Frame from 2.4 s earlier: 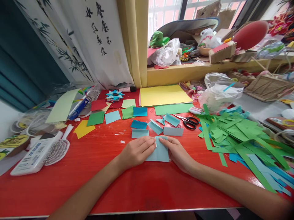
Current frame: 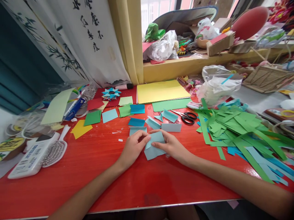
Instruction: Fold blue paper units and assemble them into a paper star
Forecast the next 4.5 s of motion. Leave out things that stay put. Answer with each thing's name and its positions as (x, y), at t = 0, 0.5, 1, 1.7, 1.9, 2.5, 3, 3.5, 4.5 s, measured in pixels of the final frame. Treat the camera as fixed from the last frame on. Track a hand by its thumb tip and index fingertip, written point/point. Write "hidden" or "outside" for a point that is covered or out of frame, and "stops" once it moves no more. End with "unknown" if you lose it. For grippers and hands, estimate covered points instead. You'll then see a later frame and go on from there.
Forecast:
light blue origami paper: (155, 146) (156, 142) (156, 142) (155, 147) (156, 147) (157, 149) (157, 148) (150, 125) (153, 129)
left hand: (151, 136)/(150, 141) (151, 137)/(148, 142) (151, 139)/(148, 146) (150, 136)/(149, 139) (150, 136)/(148, 141) (149, 134)/(151, 136) (149, 134)/(148, 140) (140, 129)/(141, 132) (149, 136)/(149, 139)
right hand: (153, 142)/(151, 133) (155, 137)/(154, 140) (155, 137)/(155, 140) (156, 137)/(152, 136) (157, 135)/(152, 135) (159, 137)/(151, 136) (158, 136)/(151, 134) (151, 142)/(150, 141) (157, 133)/(155, 140)

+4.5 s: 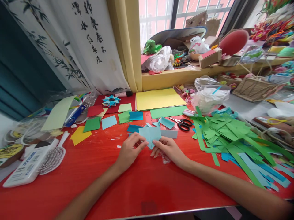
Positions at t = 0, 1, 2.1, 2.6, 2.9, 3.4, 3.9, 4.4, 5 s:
light blue origami paper: (150, 136) (149, 139) (149, 138) (146, 151) (146, 158) (153, 156) (151, 153) (150, 156) (155, 147)
left hand: (147, 142)/(147, 145) (147, 142)/(143, 143) (146, 143)/(143, 146) (146, 141)/(143, 128) (149, 146)/(149, 148) (150, 150)/(148, 155) (149, 144)/(147, 150) (147, 141)/(146, 146) (148, 142)/(147, 143)
right hand: (154, 140)/(153, 146) (151, 145)/(149, 150) (148, 149)/(150, 158) (156, 161)/(156, 166) (154, 158)/(160, 163) (152, 143)/(153, 146) (152, 142)/(154, 148) (151, 144)/(156, 150) (155, 138)/(156, 142)

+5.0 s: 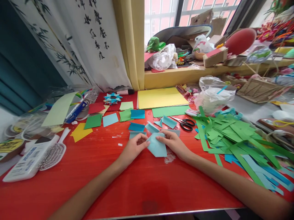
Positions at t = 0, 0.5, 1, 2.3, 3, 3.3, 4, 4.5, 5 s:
light blue origami paper: (157, 145) (156, 146) (155, 145) (153, 150) (153, 150) (154, 151) (154, 153) (155, 150) (153, 137)
right hand: (157, 137)/(158, 140) (157, 137)/(157, 139) (155, 140)/(156, 142) (157, 143)/(148, 141) (156, 145)/(147, 144) (155, 142)/(148, 137) (154, 143)/(149, 144) (155, 141)/(153, 143) (158, 138)/(156, 139)

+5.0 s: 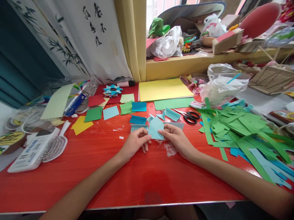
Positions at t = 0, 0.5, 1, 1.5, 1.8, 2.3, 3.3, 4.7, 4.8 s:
light blue origami paper: (156, 130) (155, 133) (156, 135) (154, 135) (154, 136) (156, 137) (156, 143) (156, 138) (155, 136)
left hand: (152, 135)/(148, 138) (154, 136)/(149, 141) (150, 132)/(150, 137) (149, 132)/(149, 131) (149, 133)/(150, 128) (149, 133)/(153, 131) (152, 134)/(153, 134) (150, 133)/(149, 139) (149, 132)/(149, 134)
right hand: (160, 131)/(159, 132) (156, 136)/(155, 138) (157, 137)/(156, 139) (160, 130)/(159, 136) (160, 130)/(159, 134) (162, 129)/(157, 129) (158, 132)/(156, 137) (159, 128)/(156, 133) (158, 129)/(155, 132)

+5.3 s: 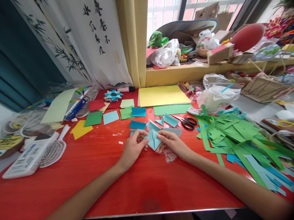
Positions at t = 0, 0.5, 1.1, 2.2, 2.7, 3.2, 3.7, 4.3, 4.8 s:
left hand: (149, 138)/(148, 136) (150, 139)/(151, 139) (145, 135)/(145, 126) (149, 140)/(151, 145) (151, 142)/(151, 144) (151, 142)/(152, 136) (150, 141)/(152, 140) stops
right hand: (158, 135)/(154, 138) (158, 138)/(153, 137) (156, 141)/(152, 138) (156, 142)/(155, 145) (157, 140)/(156, 143) (158, 137)/(157, 141) (159, 139)/(156, 139) (158, 138)/(155, 137) (157, 139)/(155, 140)

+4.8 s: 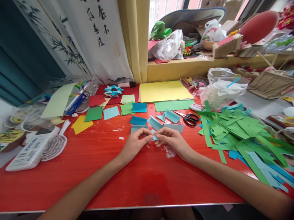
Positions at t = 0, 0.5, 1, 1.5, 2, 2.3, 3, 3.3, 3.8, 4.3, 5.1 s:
left hand: (153, 137)/(153, 136) (152, 136)/(153, 136) (154, 139)/(154, 137) (152, 139)/(153, 137) (151, 139)/(152, 133) (150, 137)/(150, 127) (153, 136)/(154, 139) (153, 137)/(151, 144) (152, 135)/(152, 140) (150, 134)/(149, 140) (152, 140)/(154, 137)
right hand: (158, 135)/(156, 136) (158, 136)/(155, 130) (157, 137)/(155, 132) (157, 136)/(156, 136) (157, 134)/(158, 138) (157, 134)/(156, 134) (161, 130)/(162, 134) (157, 133)/(159, 137) (156, 139)/(156, 143) (155, 140)/(154, 145) (157, 139)/(154, 140)

